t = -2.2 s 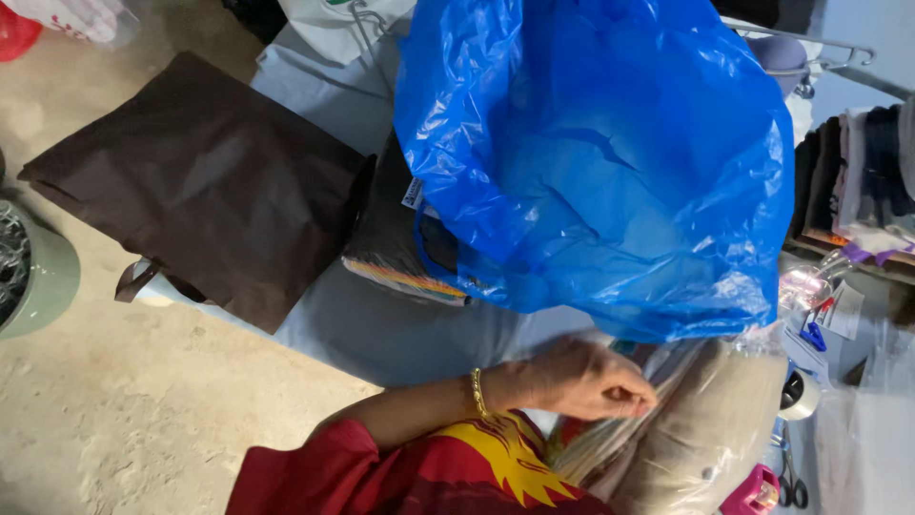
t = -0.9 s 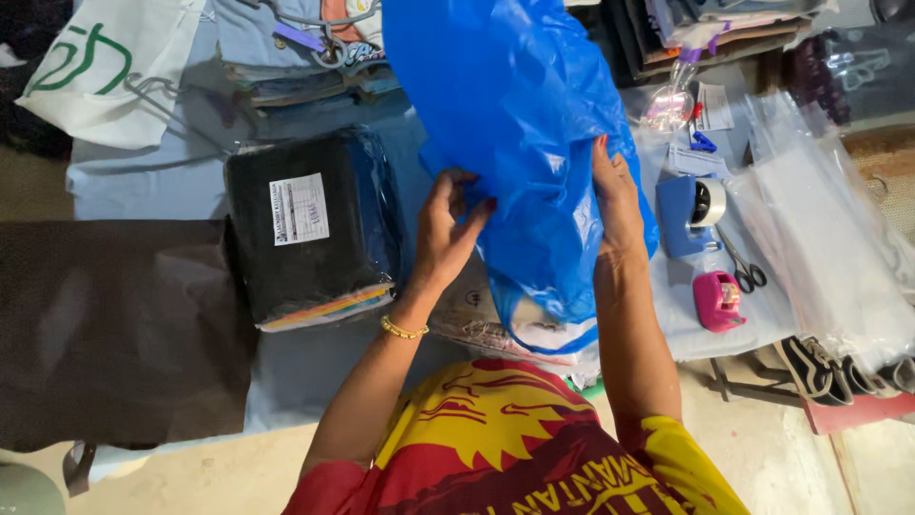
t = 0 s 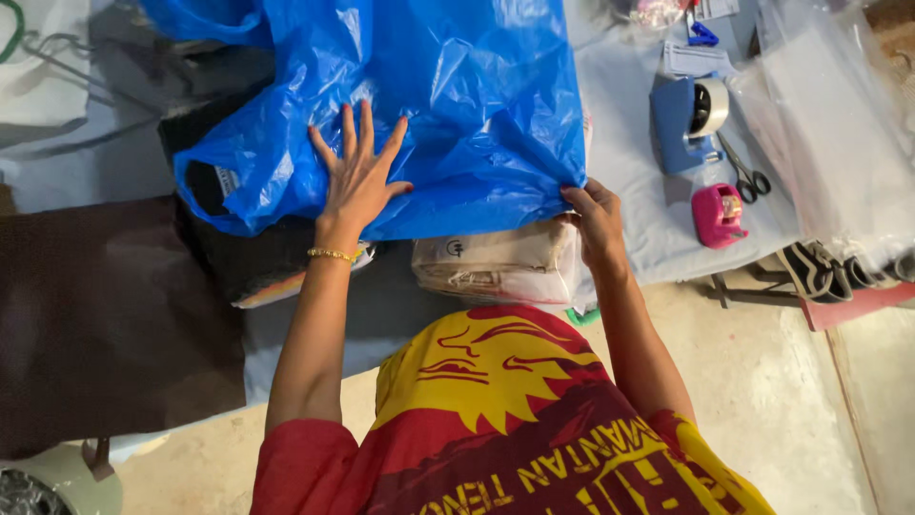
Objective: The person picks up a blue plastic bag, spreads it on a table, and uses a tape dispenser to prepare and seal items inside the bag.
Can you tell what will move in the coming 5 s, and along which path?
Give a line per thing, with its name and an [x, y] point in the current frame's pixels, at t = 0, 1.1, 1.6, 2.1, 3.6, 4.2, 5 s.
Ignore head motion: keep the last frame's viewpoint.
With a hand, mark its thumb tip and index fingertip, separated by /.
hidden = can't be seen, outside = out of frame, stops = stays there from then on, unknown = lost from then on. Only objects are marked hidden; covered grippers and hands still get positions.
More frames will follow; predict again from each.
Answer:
blue plastic bag: [407, 114] [428, 139] [426, 144] [410, 120] stops
strip of clear tape: hidden hidden hidden hidden hidden [674, 184] [671, 212]
left hand: [412, 184]/[407, 109] [526, 206]/[505, 194] [514, 200]/[499, 201] [488, 193]/[482, 168] [510, 177]/[506, 162] [664, 217]/[658, 196] [658, 212]/[657, 201]
right hand: [567, 188]/[559, 184] [509, 238]/[543, 188] [504, 241]/[538, 189] [505, 240]/[539, 189] [559, 219]/[577, 186] [678, 190]/[689, 171] [682, 228]/[682, 209]

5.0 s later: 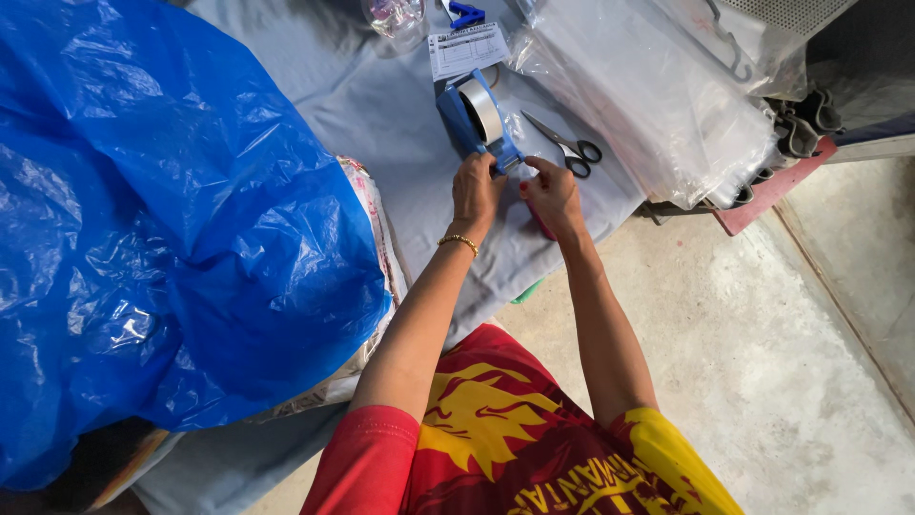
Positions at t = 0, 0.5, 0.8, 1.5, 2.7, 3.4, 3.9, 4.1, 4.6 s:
strip of clear tape: [516, 166] [521, 160] [493, 171] [324, 379] [280, 270] [311, 282] [313, 285] [297, 290] [273, 290]
left hand: [502, 172]/[495, 162] [492, 181]/[487, 161] [457, 205]/[444, 179] [313, 382]/[309, 377] [253, 272]/[260, 269] [290, 280]/[292, 275] [281, 288]/[283, 287] [246, 306]/[248, 304] [285, 297]/[236, 283]
right hand: [532, 179]/[526, 157] [519, 170]/[522, 144] [505, 167]/[499, 129] [336, 368]/[304, 306] [303, 286]/[310, 273] [329, 276]/[321, 261] [335, 268]/[329, 260] [329, 268]/[321, 263] [313, 289]/[297, 283]

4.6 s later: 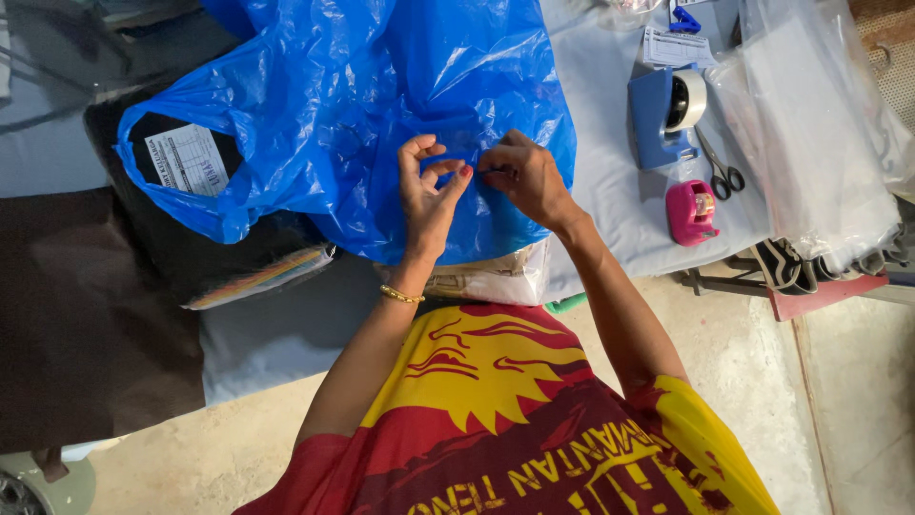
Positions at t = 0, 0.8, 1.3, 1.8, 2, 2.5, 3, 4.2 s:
strip of clear tape: [460, 160] [460, 161] [464, 165] [478, 164] [480, 163] [484, 163] stops
left hand: [470, 169]/[434, 138] [465, 179]/[424, 145] [459, 164]/[438, 144] [473, 159]/[465, 154] [475, 159]/[468, 153] [479, 156]/[471, 153] [480, 151]/[474, 157] [480, 157]/[472, 163]
right hand: [489, 177]/[483, 163] [489, 177]/[483, 169] [483, 176]/[496, 167] [488, 185]/[484, 165] [486, 199]/[484, 167] [495, 173]/[486, 165] [497, 177]/[488, 167] [496, 181]/[511, 160]

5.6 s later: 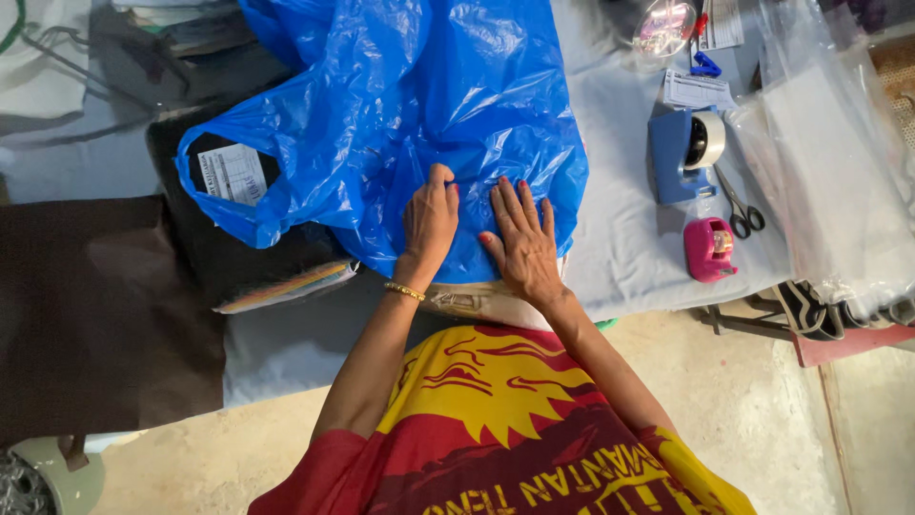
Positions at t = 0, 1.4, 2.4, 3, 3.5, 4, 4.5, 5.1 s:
blue plastic bag: [415, 136] [523, 131] [446, 138] [411, 159] [381, 141] [318, 152] [298, 161] [291, 168]
left hand: [453, 182]/[446, 174] [353, 135]/[271, 60] [139, 138]/[129, 141] [100, 136]/[15, 112] [447, 249]/[428, 171] [517, 170]/[481, 147] [382, 157]/[371, 155] [500, 214]/[490, 204]
right hand: [484, 234]/[497, 188] [692, 184]/[690, 166] [788, 4]/outside [725, 137]/[738, 120] [625, 173]/[687, 141] [497, 276]/[485, 256] [573, 232]/[616, 207] [568, 227]/[560, 200]

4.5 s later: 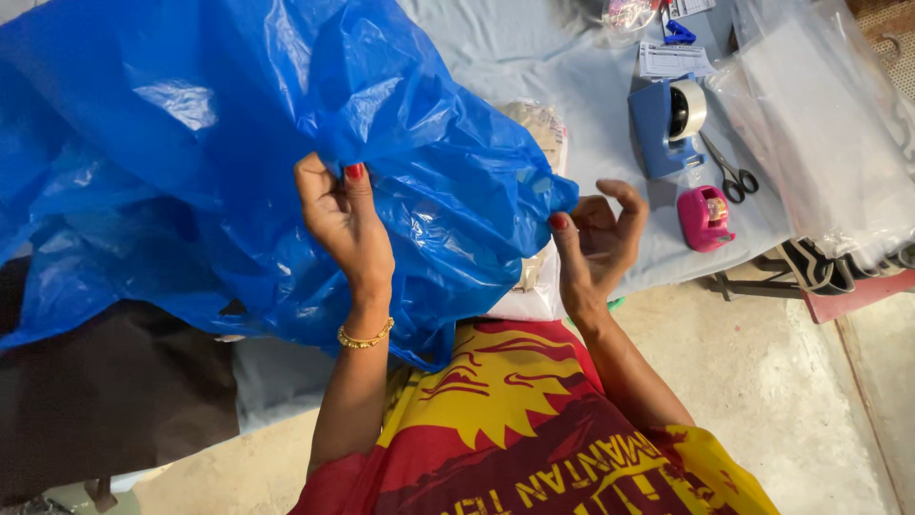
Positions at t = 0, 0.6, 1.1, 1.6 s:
blue plastic bag: [279, 172] [267, 181] [266, 183] [311, 171]
left hand: [357, 158]/[347, 158] [479, 203]/[468, 195] [456, 209]/[448, 205] [264, 242]/[232, 221]
right hand: [557, 215]/[597, 186] [549, 210]/[539, 185] [516, 200]/[536, 181] [545, 146]/[549, 123]

